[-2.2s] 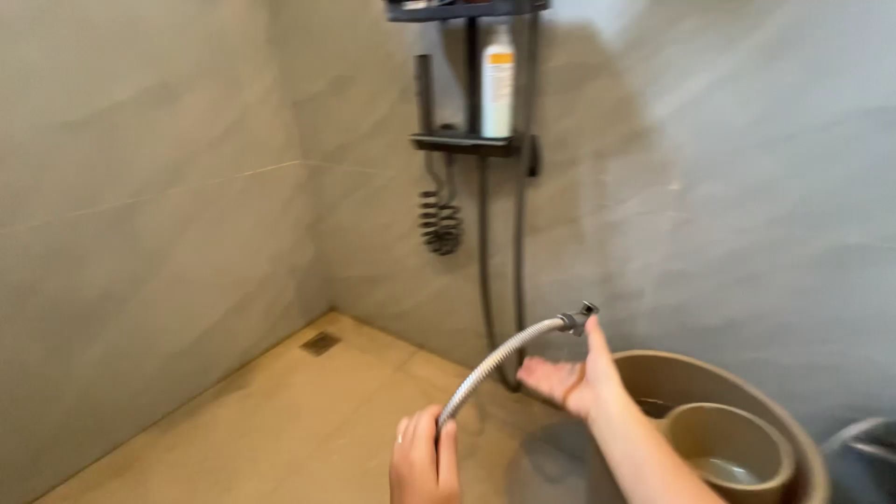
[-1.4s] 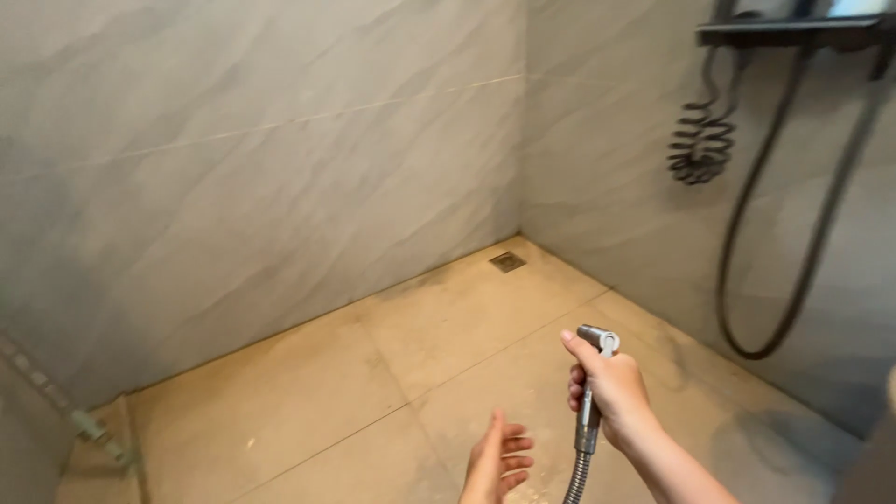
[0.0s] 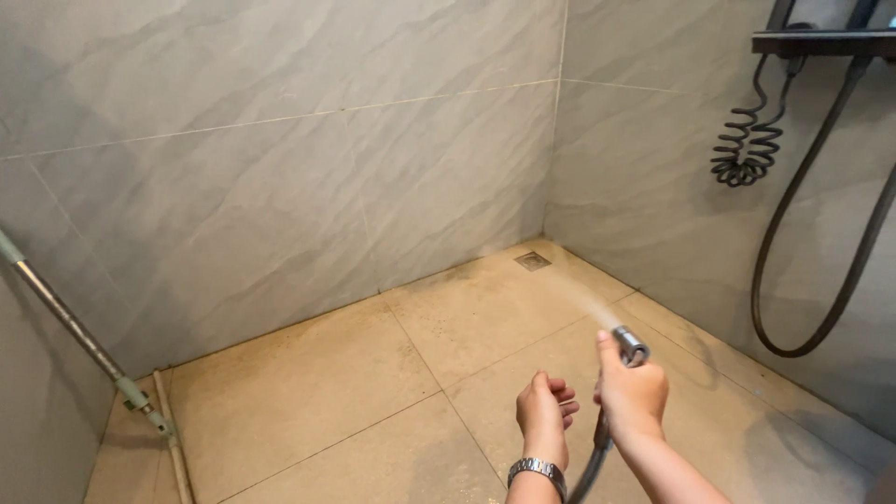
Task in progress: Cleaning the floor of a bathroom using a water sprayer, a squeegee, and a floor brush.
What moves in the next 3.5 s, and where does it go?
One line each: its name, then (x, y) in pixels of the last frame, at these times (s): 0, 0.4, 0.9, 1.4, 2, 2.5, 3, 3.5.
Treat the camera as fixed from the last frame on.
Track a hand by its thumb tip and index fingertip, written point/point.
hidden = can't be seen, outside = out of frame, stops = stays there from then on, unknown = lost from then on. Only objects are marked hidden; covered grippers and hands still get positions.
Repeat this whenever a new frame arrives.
chrome handheld bidet sprayer with hose: (622, 375) (648, 380) (585, 397) (458, 419) (496, 382) (581, 371) (708, 422) (782, 455)
left hand: (540, 372)/(563, 384) (561, 367)/(582, 382) (477, 403)/(494, 413) (377, 398)/(386, 393) (418, 361)/(419, 357) (470, 341)/(471, 335) (543, 349)/(546, 351) (576, 370)/(573, 368)
right hand: (602, 334)/(602, 372) (630, 339)/(632, 373) (554, 370)/(571, 400) (422, 397)/(432, 420) (465, 358)/(479, 391) (559, 334)/(563, 370) (695, 362)/(695, 402) (780, 395)/(776, 447)

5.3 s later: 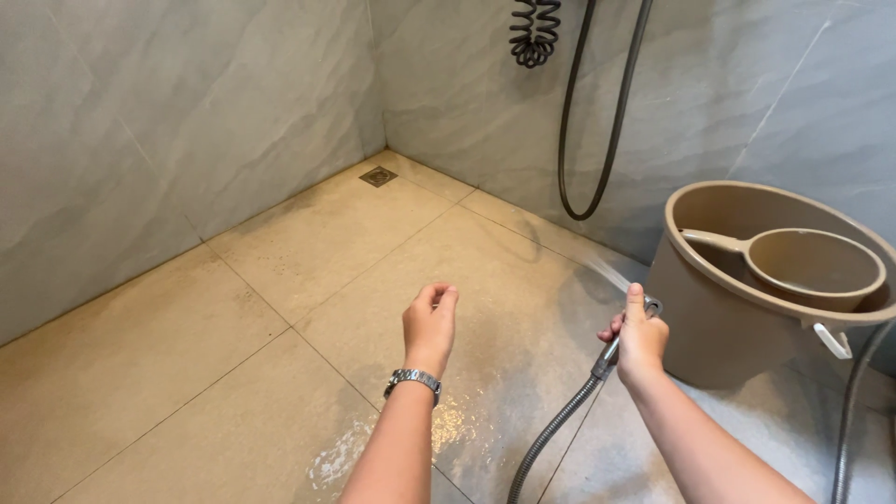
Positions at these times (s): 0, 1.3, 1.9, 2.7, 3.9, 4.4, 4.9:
chrome handheld bidet sprayer with hose: (630, 329) (582, 295) (480, 332) (410, 359) outside outside (175, 503)
left hand: (452, 288)/(450, 290) (442, 282)/(440, 285) (391, 297)/(392, 299) (307, 323)/(300, 320) outside outside outside
right hand: (637, 284)/(627, 317) (584, 251)/(575, 283) (464, 292)/(469, 323) (377, 340)/(402, 371) outside outside outside

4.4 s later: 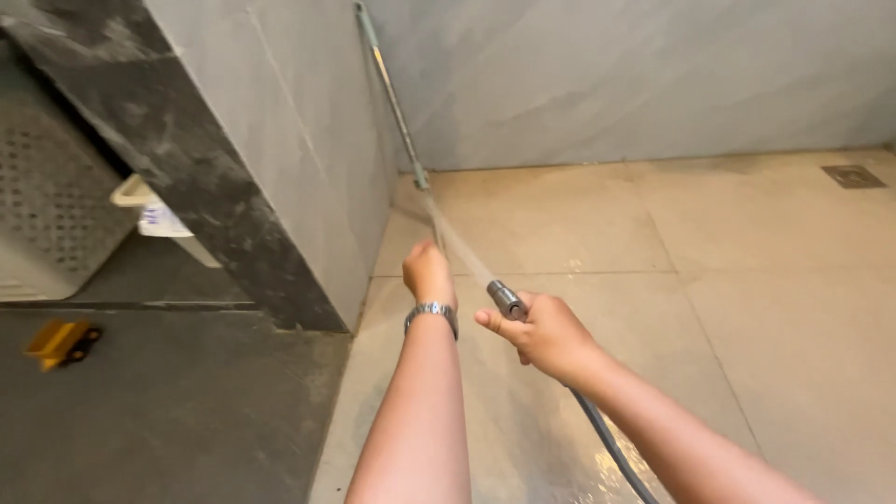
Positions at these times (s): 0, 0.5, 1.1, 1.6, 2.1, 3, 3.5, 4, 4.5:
chrome handheld bidet sprayer with hose: (521, 318) (632, 319) (814, 351) outside outside outside hidden hidden hidden
left hand: (429, 247)/(434, 241) (528, 262)/(523, 251) (645, 290)/(641, 276) (727, 302)/(725, 285) (782, 322)/(778, 307) outside unknown
right hand: (474, 316)/(512, 336) (590, 285)/(619, 324) (772, 306)/(781, 353) outside outside outside unknown

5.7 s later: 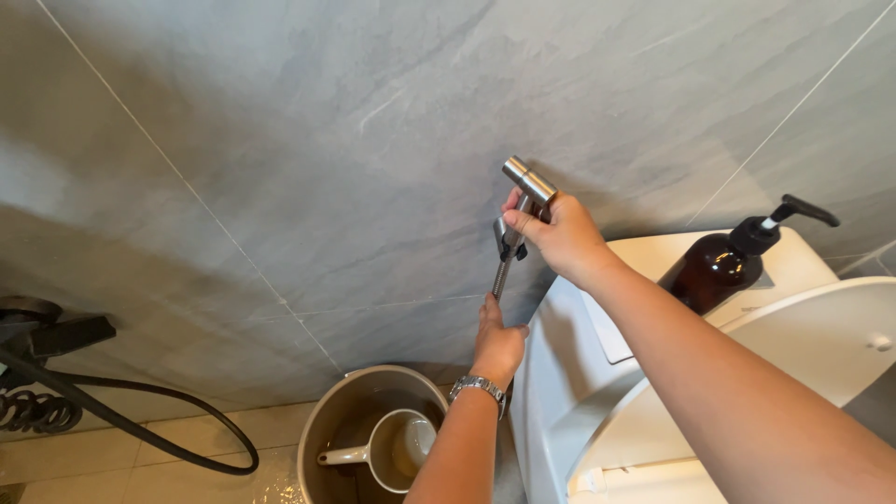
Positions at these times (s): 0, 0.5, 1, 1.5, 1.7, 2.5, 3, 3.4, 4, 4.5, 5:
chrome handheld bidet sprayer with hose: (522, 210) (543, 229) stops
left hand: (524, 327)/(487, 293) (547, 321)/(505, 278) outside unknown
right hand: (507, 215)/(510, 211) (578, 309)/(609, 263) outside unknown

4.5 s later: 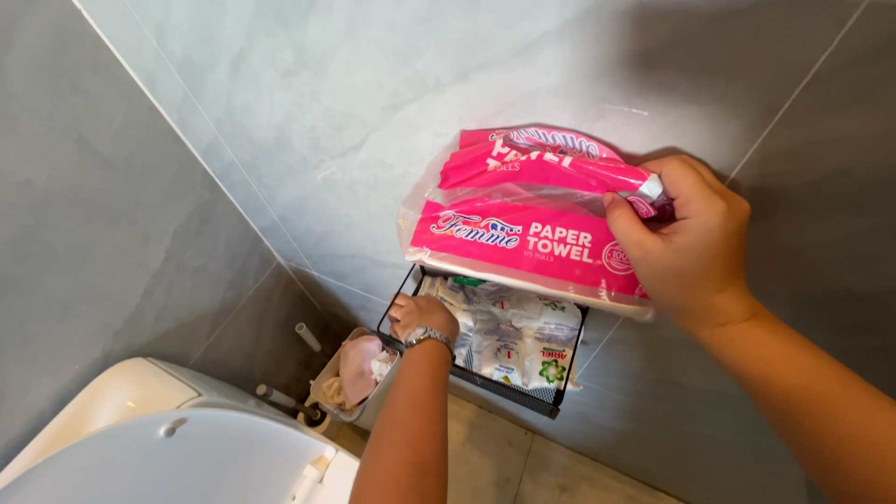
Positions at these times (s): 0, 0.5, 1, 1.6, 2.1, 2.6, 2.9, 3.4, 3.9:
pink paper towel pack: (529, 214) (533, 218) (505, 268) (454, 327) (431, 370) (431, 370) hidden hidden hidden
Ariel detergent sachet: (465, 311) (467, 313) (363, 288) (289, 351) (139, 417) outside hidden hidden hidden
left hand: (438, 321)/(416, 311) (439, 294)/(428, 287) (344, 282)/(333, 283) (270, 325)/(276, 331) (197, 357)/(212, 356) outside unknown
right hand: (612, 192)/(629, 185) (616, 192)/(629, 182) (570, 265)/(583, 251) (465, 379)/(486, 301) (212, 472)/(213, 434) outside unknown

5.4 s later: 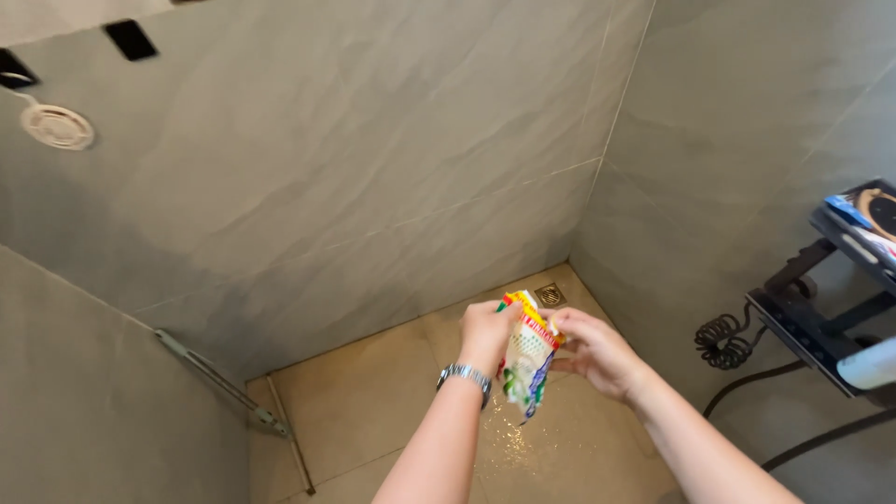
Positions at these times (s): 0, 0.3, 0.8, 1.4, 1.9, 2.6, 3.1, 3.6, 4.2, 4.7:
Ariel detergent sachet: (528, 353) (592, 310) (626, 264) (497, 252) (484, 244) (450, 271) (456, 241) (506, 192) (419, 231) (423, 262)
left hand: (517, 304)/(519, 311) (564, 277)/(557, 283) (489, 264)/(486, 276) (409, 264)/(414, 275) (367, 270)/(374, 277) (396, 235)/(400, 266) (406, 227)/(413, 237) (392, 218)/(408, 232) (340, 215)/(373, 235) (391, 230)/(391, 239)
right hand: (560, 317)/(548, 320) (609, 281)/(602, 282) (634, 233)/(629, 235) (512, 230)/(508, 237) (501, 222)/(497, 226) (456, 232)/(449, 241) (469, 221)/(461, 227) (530, 185)/(524, 188) (446, 201)/(436, 209) (432, 230)/(424, 238)

